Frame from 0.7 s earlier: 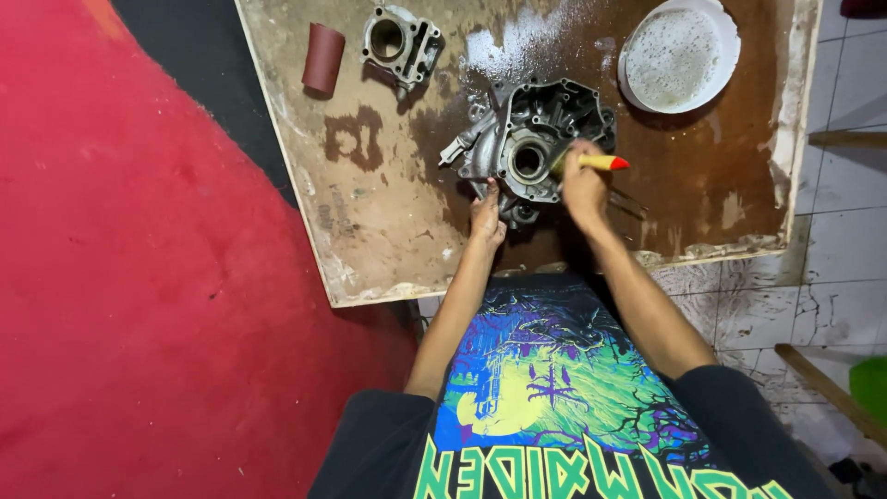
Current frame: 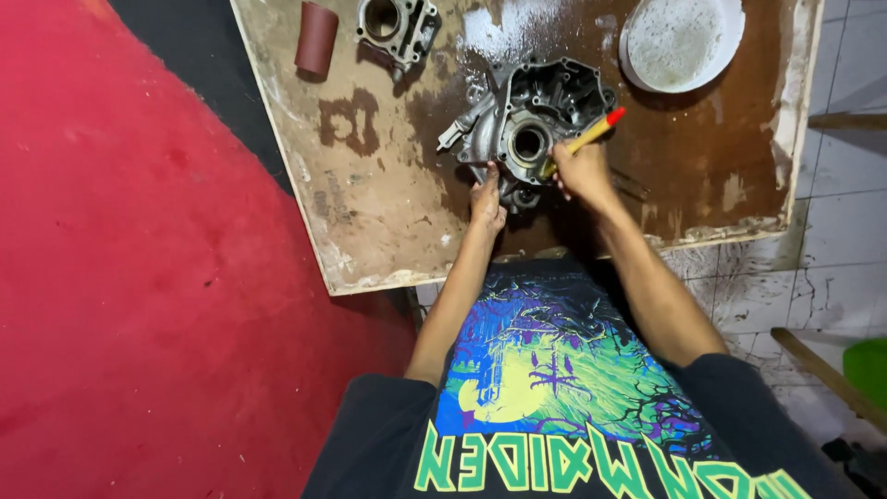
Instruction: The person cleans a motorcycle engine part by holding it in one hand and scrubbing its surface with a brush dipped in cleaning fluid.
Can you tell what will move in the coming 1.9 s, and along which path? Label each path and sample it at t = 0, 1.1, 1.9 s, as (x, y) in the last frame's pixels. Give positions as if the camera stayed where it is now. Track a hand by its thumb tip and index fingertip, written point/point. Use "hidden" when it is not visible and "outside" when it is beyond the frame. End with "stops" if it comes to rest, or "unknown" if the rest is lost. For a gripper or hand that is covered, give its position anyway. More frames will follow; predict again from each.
yellow brush with red tip: (582, 141) (580, 156) (632, 173)
right hand: (566, 140)/(562, 146) (570, 174)/(557, 165) (607, 162)/(608, 157)

